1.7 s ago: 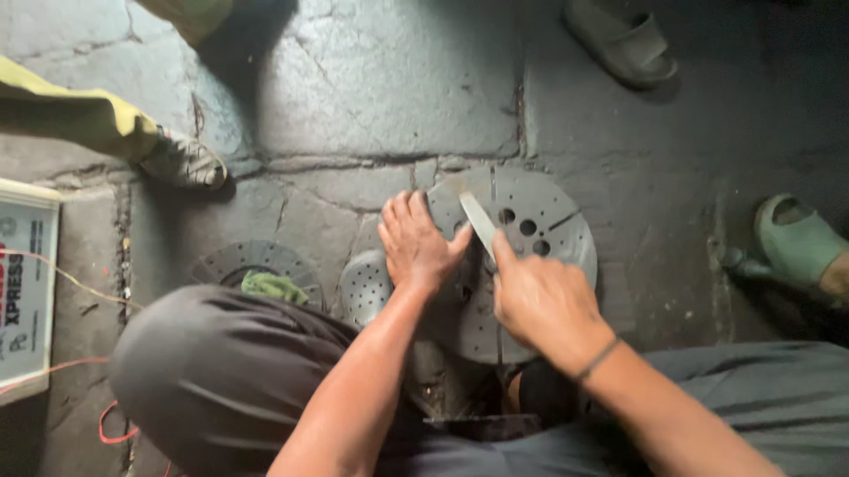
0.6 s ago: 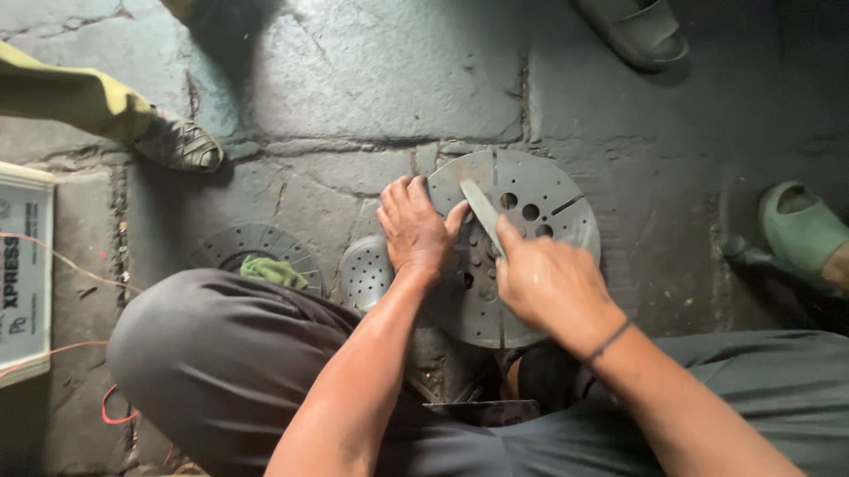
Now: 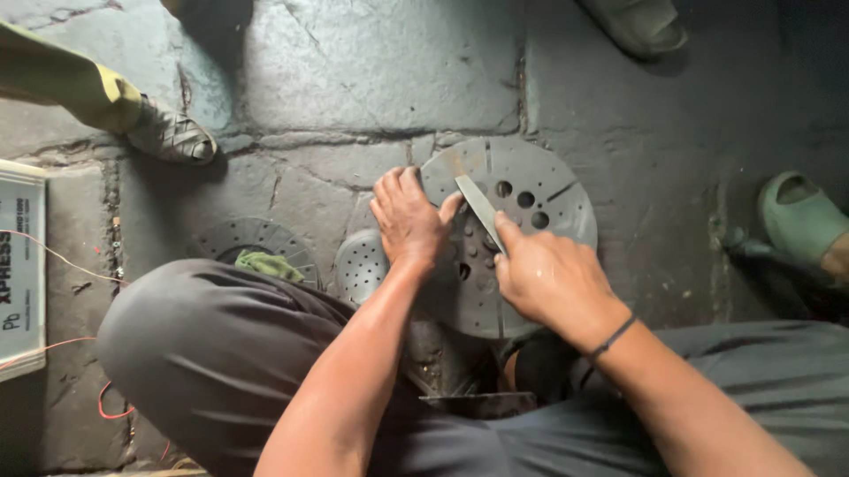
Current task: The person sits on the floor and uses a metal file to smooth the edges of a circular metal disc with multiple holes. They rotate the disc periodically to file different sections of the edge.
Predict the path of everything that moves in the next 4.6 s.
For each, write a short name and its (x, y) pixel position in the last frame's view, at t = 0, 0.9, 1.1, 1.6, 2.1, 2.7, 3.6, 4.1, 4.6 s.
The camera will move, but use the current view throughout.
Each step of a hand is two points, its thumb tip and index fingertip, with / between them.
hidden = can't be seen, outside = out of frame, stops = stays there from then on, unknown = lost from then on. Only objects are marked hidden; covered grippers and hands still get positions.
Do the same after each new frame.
flat metal file: (483, 212) (500, 194) (504, 210) (503, 201) (505, 208) (504, 206) (496, 195) (502, 201) (498, 186)
large metal disc with holes and hub: (497, 238) (501, 237) (502, 256) (500, 248) (507, 255) (495, 254) (497, 247) stops
left hand: (461, 194)/(414, 165) (469, 192)/(418, 165) (472, 207)/(418, 179) (473, 203)/(419, 176) (469, 212)/(420, 184) (465, 210)/(416, 183) (464, 204)/(414, 177) stops
right hand: (504, 258)/(502, 214) (523, 255)/(525, 208) (525, 272)/(524, 222) (523, 262)/(525, 214) (522, 267)/(524, 222) (522, 262)/(523, 220) (521, 255)/(518, 210) (531, 249)/(521, 212) (526, 242)/(521, 209)

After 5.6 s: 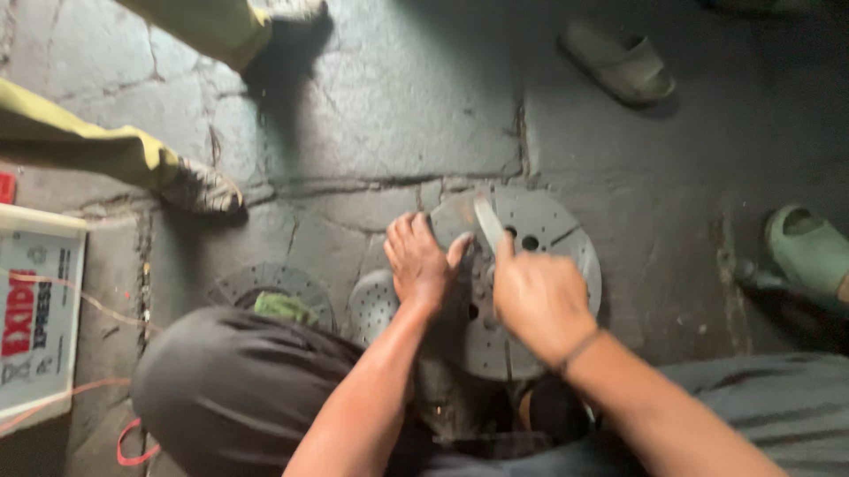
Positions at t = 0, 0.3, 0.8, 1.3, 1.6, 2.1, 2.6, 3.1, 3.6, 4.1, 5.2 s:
right hand: (511, 274)/(512, 239) (515, 285)/(516, 249) (517, 283)/(520, 252) (516, 277)/(523, 251) (513, 286)/(516, 263) (513, 285)/(517, 256) (515, 280)/(518, 250) (514, 284)/(515, 253) (515, 281)/(516, 251) (514, 287)/(512, 248) (497, 301)/(499, 261)

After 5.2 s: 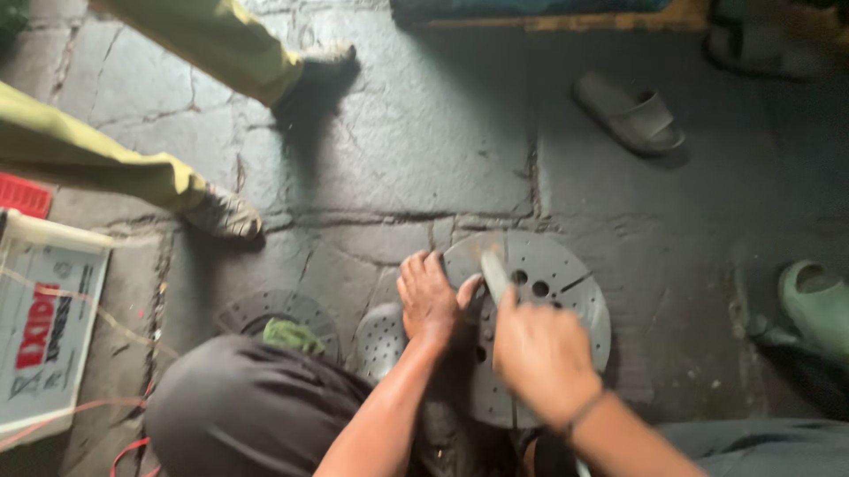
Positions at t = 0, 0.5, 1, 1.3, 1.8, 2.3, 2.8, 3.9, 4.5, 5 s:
flat metal file: (499, 281) (504, 263) (591, 315) (563, 319) (561, 318) (565, 316) (562, 319) (567, 322) (628, 188) (637, 191)
left hand: (478, 277)/(435, 250) (479, 277)/(437, 252) (517, 306)/(501, 251) (525, 287)/(510, 229) (467, 247)/(432, 208) (497, 304)/(491, 241) (478, 252)/(451, 238) (460, 224)/(465, 230) (476, 221)/(474, 247) (483, 229)/(485, 255)
right hand: (509, 338)/(512, 298) (515, 321)/(520, 295) (569, 285)/(589, 255) (544, 300)/(569, 266) (542, 297)/(561, 260) (546, 299)/(562, 262) (541, 301)/(559, 263) (560, 291)/(524, 300) (730, 183)/(599, 174) (633, 178)/(603, 179)

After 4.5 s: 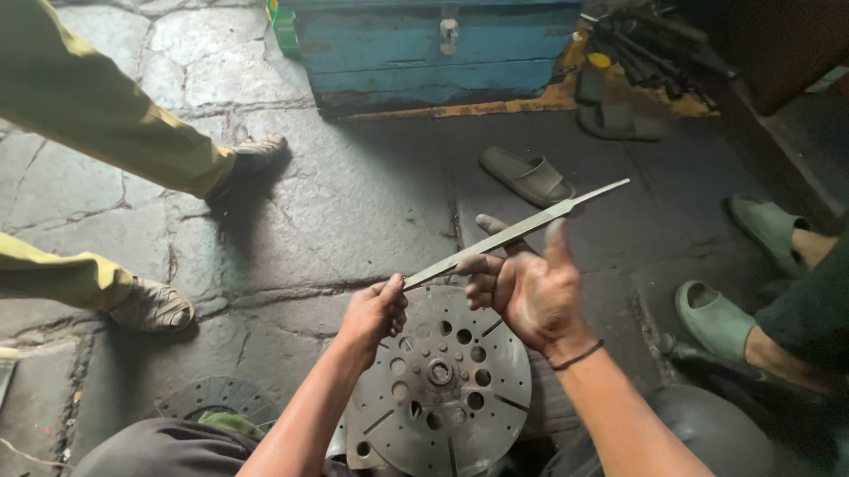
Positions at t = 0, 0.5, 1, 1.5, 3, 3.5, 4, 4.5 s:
flat metal file: (511, 235) (521, 236) (548, 233) (520, 238) (553, 222) (506, 241) (462, 214) (440, 224)
left hand: (398, 279)/(399, 303) (406, 285)/(411, 310) (355, 262)/(369, 273) (372, 222)/(392, 235) (374, 297)/(340, 301) (392, 313)/(362, 327) stops
right hand: (566, 221)/(480, 225) (515, 226)/(493, 229) (584, 211)/(557, 215) (540, 204)/(528, 220) (563, 193)/(535, 219) (510, 211)/(492, 239) (464, 190)/(448, 220) (443, 203)/(430, 233)

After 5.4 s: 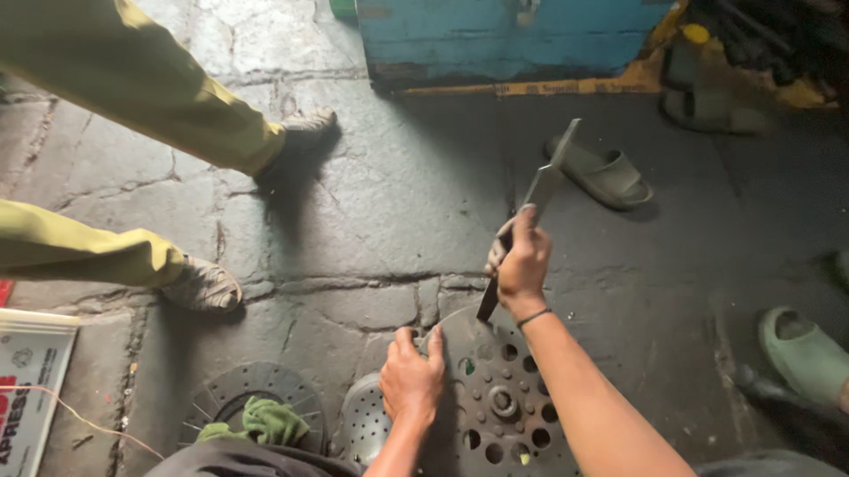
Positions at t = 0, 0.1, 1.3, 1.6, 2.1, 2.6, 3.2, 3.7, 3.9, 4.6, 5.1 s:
flat metal file: (525, 223) (511, 220) (507, 228) (534, 222) (552, 231) (564, 229) (540, 234) (526, 219) (528, 228) (524, 229) (531, 232)
right hand: (524, 209)/(499, 239) (521, 205)/(498, 237) (521, 207)/(500, 241) (543, 207)/(515, 239) (562, 212)/(531, 239) (562, 215)/(541, 227) (556, 213)/(537, 226) (538, 207)/(519, 222) (539, 211)/(519, 229) stops

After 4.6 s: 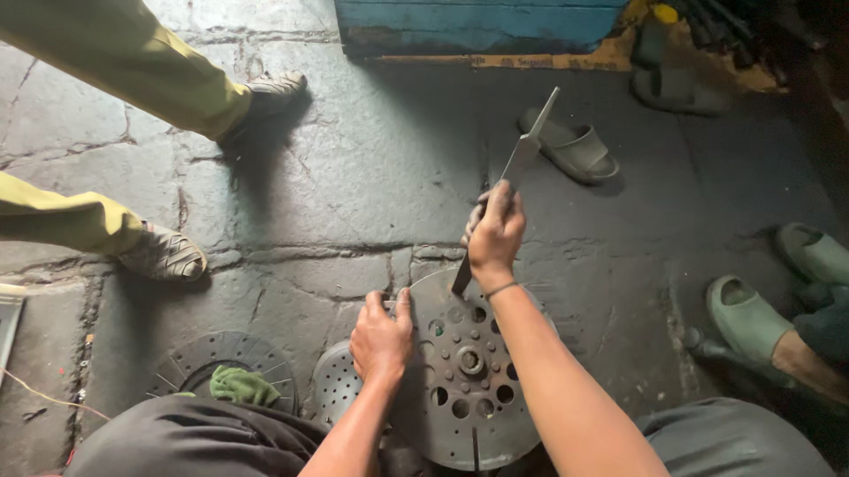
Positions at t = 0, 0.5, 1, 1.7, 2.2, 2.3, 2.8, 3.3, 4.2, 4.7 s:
right hand: (517, 176)/(496, 194) (522, 175)/(501, 195) (512, 167)/(493, 187) (502, 174)/(485, 191) (508, 171)/(489, 192) (504, 179)/(485, 198) (495, 181)/(478, 202) (512, 176)/(492, 195) (508, 174)/(489, 194) (497, 179)/(477, 198)

